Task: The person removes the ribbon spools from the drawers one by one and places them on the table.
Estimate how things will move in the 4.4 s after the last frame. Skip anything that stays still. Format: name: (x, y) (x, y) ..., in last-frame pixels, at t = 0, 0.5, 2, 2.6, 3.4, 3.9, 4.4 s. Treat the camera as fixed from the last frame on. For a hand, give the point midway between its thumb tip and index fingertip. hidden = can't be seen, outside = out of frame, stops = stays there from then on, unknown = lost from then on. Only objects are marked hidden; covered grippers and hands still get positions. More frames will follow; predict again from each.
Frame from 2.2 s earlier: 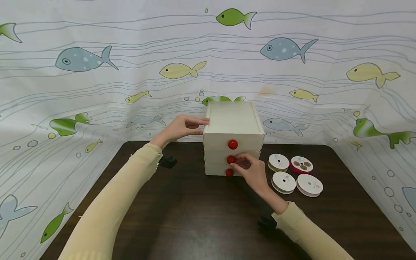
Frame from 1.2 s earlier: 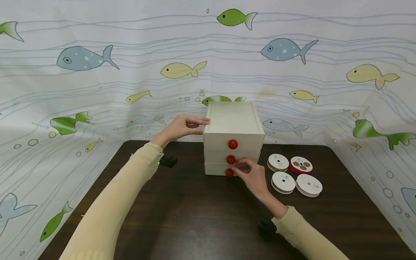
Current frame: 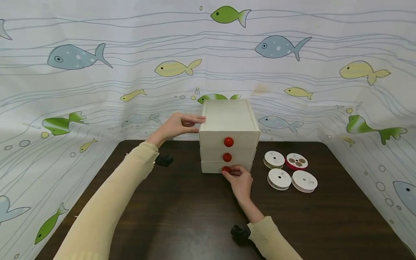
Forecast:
cream drawer with red knob: (224, 167) (224, 167) (225, 178) (228, 193) (227, 197) stops
right hand: (222, 171) (222, 172) (221, 186) (225, 206) (223, 211) (223, 211) (227, 207)

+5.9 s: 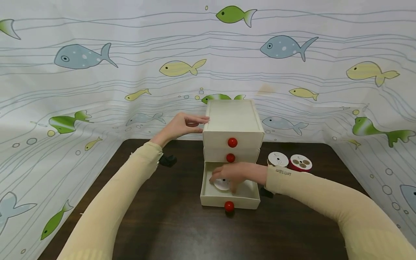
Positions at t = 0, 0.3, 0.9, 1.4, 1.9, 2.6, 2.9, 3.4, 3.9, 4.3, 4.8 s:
white ribbon spool: (223, 181) (223, 181) (224, 184) (232, 183) (260, 176) (289, 192) (292, 203) (292, 206) (292, 206) (292, 207) (293, 203)
right hand: (217, 189) (218, 187) (218, 191) (224, 190) (249, 180) (281, 196) (283, 206) (284, 211) (285, 212) (286, 211) (273, 197)

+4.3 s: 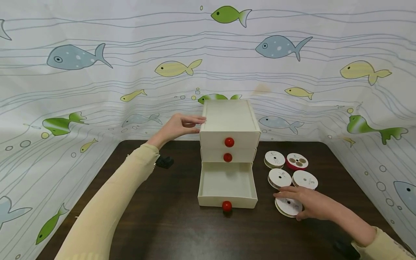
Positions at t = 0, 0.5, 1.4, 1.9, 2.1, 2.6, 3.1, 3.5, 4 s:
cream drawer with red knob: (228, 198) (228, 198) (227, 197) (228, 195) (228, 193) (228, 185) (227, 175) (226, 170) (226, 167)
right hand: (283, 210) (270, 196) (228, 214) (227, 208) (227, 205) (227, 194) (226, 182) (226, 176) (226, 172)

